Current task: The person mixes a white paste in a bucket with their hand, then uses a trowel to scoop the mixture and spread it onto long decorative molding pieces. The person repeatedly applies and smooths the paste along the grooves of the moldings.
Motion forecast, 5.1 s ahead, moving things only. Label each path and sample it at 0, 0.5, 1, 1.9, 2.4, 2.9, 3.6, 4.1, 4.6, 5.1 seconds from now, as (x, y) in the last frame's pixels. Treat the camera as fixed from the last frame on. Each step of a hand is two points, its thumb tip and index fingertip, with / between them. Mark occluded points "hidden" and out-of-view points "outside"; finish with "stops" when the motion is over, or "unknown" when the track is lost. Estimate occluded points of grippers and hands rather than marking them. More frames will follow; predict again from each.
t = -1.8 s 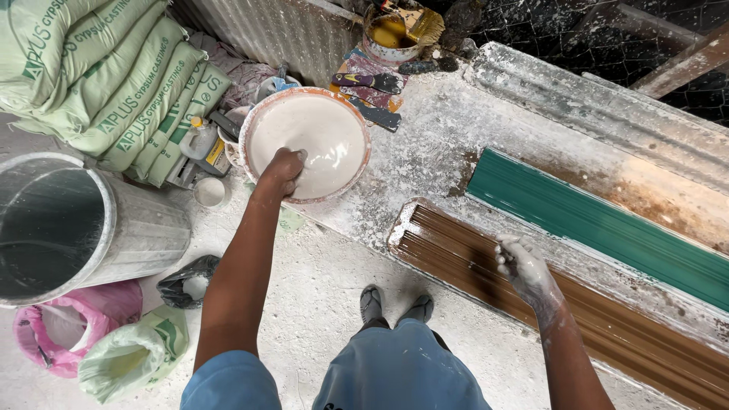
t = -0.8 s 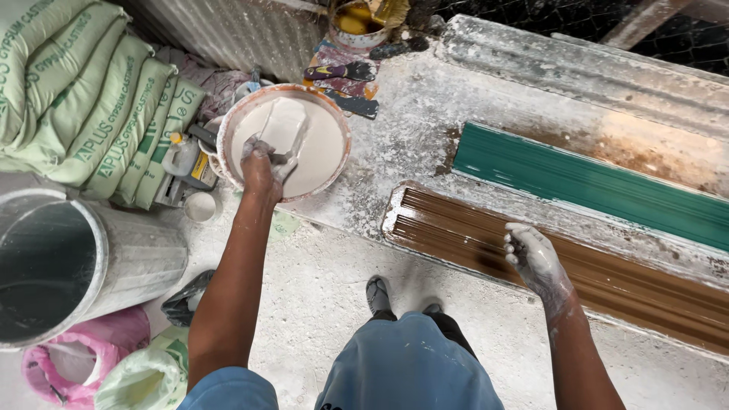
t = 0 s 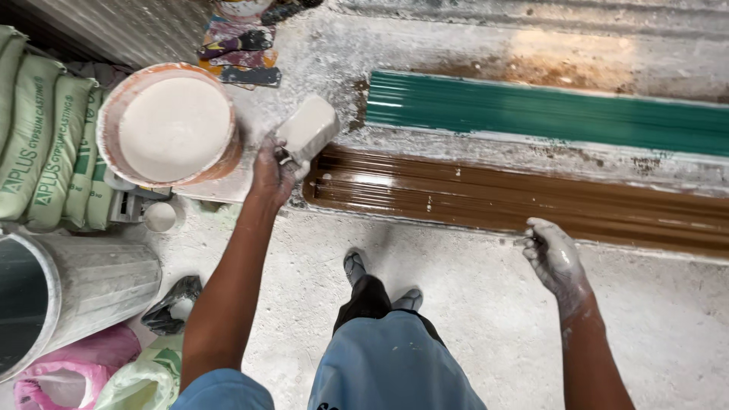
small plaster-coated rectangular scoop: (308, 129) (315, 159) (324, 170) (501, 152) (668, 159) outside outside outside outside (644, 136)
left hand: (279, 137)/(285, 130) (291, 166)/(291, 156) (304, 175)/(297, 160) (490, 148)/(482, 130) (658, 163)/(663, 140) outside outside outside outside (653, 155)/(617, 153)
right hand: (539, 221)/(531, 218) (562, 269)/(553, 264) (558, 284)/(550, 278) (692, 306)/(677, 298) outside/(723, 250) outside outside outside outside (697, 116)/(685, 108)

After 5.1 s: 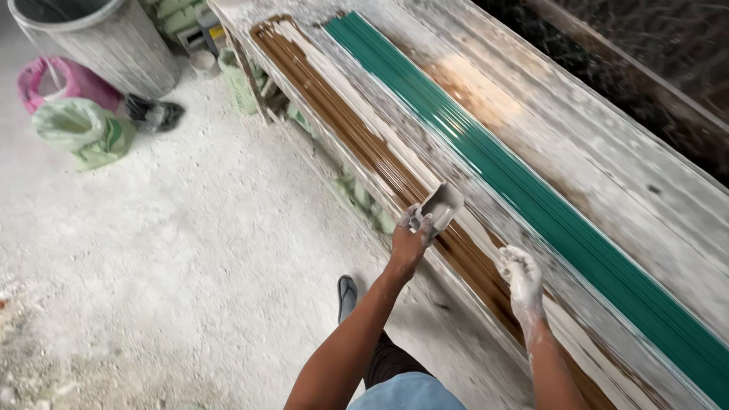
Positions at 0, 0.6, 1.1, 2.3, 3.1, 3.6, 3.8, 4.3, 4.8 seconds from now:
small plaster-coated rectangular scoop: (440, 207) (351, 93) (327, 22) (298, 17) outside (331, 51) (327, 67) (310, 79) (318, 79)
left hand: (430, 219)/(421, 208) (356, 98)/(351, 98) (312, 34)/(321, 12) (284, 3)/(289, 8) outside (315, 38)/(322, 45) (310, 53)/(321, 58) (296, 66)/(303, 66) (309, 70)/(317, 66)
right hand: (510, 264)/(507, 249) (415, 150)/(415, 144) (389, 156)/(395, 154) (365, 162)/(369, 157) (382, 181)/(389, 178) (374, 227)/(381, 223) (369, 238)/(377, 234) (359, 220)/(367, 219) (344, 199)/(352, 197)

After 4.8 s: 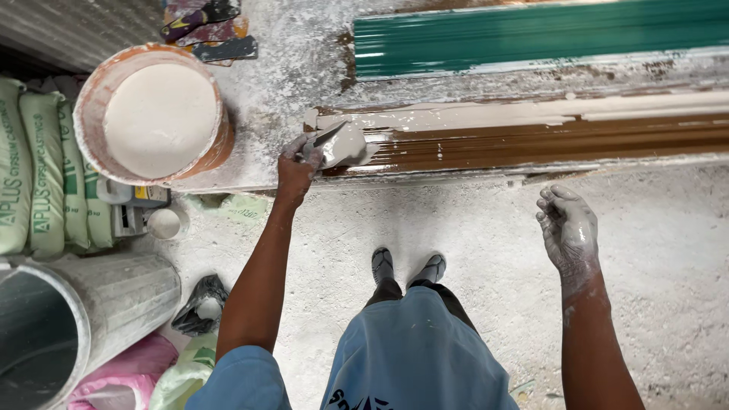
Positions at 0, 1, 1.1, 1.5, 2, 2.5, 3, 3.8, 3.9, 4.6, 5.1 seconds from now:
small plaster-coated rectangular scoop: (336, 145) (507, 99) (529, 93) (664, 86) outside outside outside outside outside (593, 94) (438, 107)
left hand: (321, 150)/(313, 136) (495, 97)/(490, 76) (516, 93)/(512, 71) (655, 84)/(658, 59) outside outside outside outside outside (626, 91)/(602, 74) (454, 96)/(434, 81)
right hand: (560, 198)/(555, 188) (687, 215)/(674, 205) (705, 208)/(689, 198) outside outside outside outside outside outside (728, 41)/(723, 36) (555, 49)/(548, 45)

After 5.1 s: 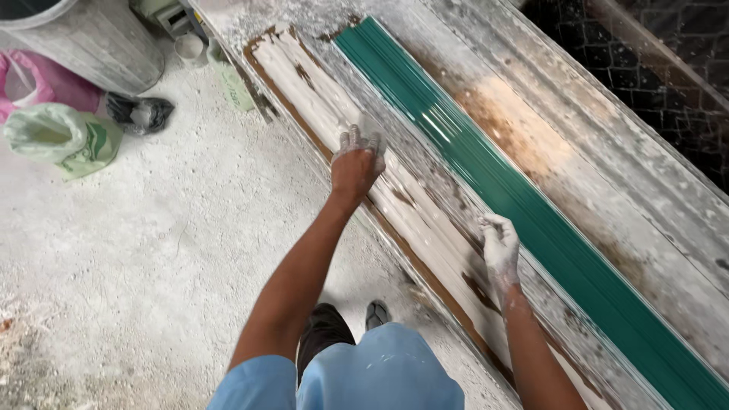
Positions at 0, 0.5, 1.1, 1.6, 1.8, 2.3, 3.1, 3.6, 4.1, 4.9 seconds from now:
small plaster-coated rectangular scoop: (367, 148) outside (274, 5) (263, 10) (259, 4) outside (370, 78) (372, 81) (437, 120) (629, 289)
left hand: (384, 156)/(383, 131) (289, 7)/outside (263, 14)/(266, 8) (249, 7)/(254, 14) (242, 9)/(248, 8) outside (354, 69)/(361, 65) (363, 75)/(369, 65) (427, 110)/(437, 98) (609, 293)/(627, 277)
right hand: (486, 224)/(485, 216) (441, 181)/(441, 176) (415, 158)/(416, 152) (399, 140)/(399, 134) (402, 135)/(402, 130) (434, 169)/(435, 163) (440, 270)/(447, 263) (444, 272)/(451, 265) (469, 326)/(477, 320) (587, 401)/(593, 396)

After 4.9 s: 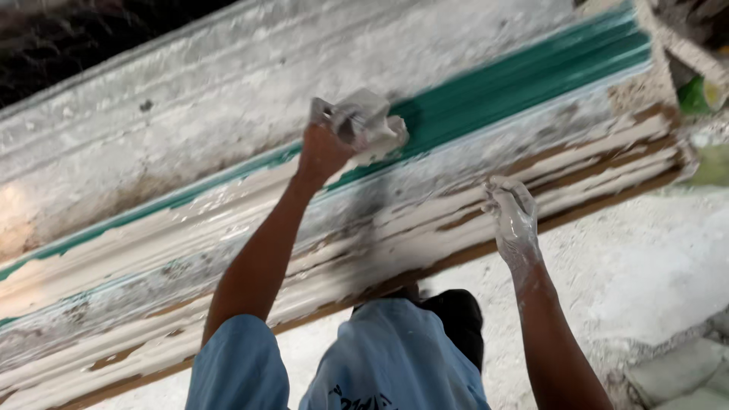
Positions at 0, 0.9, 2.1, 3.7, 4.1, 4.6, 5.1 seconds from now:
small plaster-coated rectangular scoop: (362, 118) (548, 27) (317, 139) (106, 263) stops
left hand: (366, 136)/(355, 112) (574, 45)/(545, 18) (369, 130)/(346, 119) (176, 236)/(179, 246) (197, 209)/(189, 218) (241, 191)/(238, 197) (356, 165)/(340, 167)
right hand: (495, 187)/(493, 179) (599, 13)/(574, 32) (454, 21)/(443, 26) (189, 198)/(186, 194) (174, 218)/(175, 207) (212, 206)/(211, 194) (317, 175)/(303, 166)

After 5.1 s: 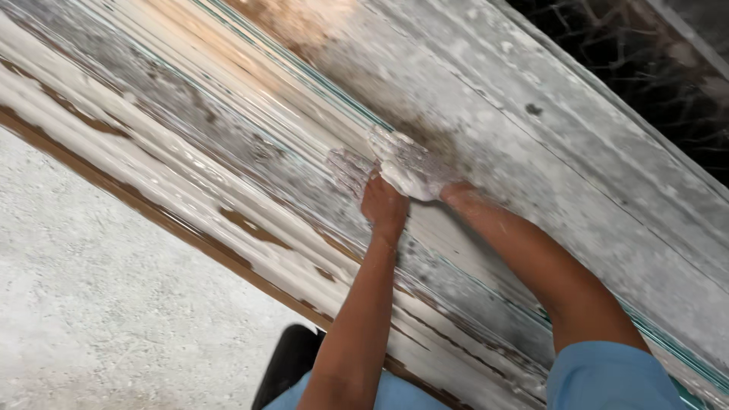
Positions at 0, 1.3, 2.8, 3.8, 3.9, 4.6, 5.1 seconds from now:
left hand: (399, 184)/(385, 169) (678, 307)/(654, 292) (498, 392)/(470, 322) (229, 204)/(238, 186) (205, 190)/(219, 172) (130, 158)/(149, 145) (235, 193)/(229, 176)
right hand: (386, 170)/(376, 143) outside (578, 242)/(582, 205) (279, 27)/outside (240, 1)/outside (185, 62)/(159, 27) (279, 133)/(263, 102)

